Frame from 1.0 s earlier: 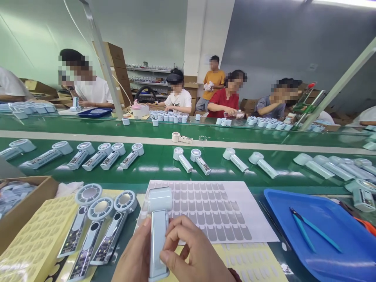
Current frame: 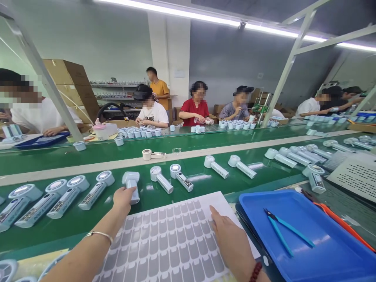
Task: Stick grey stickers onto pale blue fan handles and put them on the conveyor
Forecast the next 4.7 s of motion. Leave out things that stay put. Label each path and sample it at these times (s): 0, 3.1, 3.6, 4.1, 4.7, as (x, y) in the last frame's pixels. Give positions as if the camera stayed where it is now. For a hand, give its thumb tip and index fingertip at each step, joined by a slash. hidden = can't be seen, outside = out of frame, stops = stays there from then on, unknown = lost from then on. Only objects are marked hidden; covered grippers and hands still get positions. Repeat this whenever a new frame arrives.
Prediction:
pale blue handheld fan: (181, 177) outside outside outside outside

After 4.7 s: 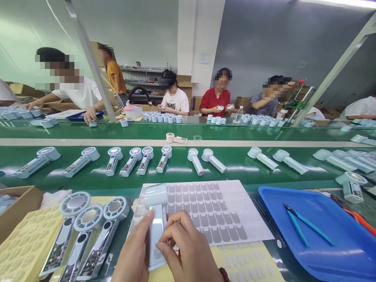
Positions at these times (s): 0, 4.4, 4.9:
pale blue handheld fan: (157, 225) (208, 163) (208, 163)
pale blue handheld fan: (164, 158) (126, 257) (158, 231)
left hand: (154, 212)/(158, 210) (151, 246)/(149, 246) (152, 218)/(153, 214)
right hand: (164, 247)/(161, 254) outside (167, 259)/(165, 260)

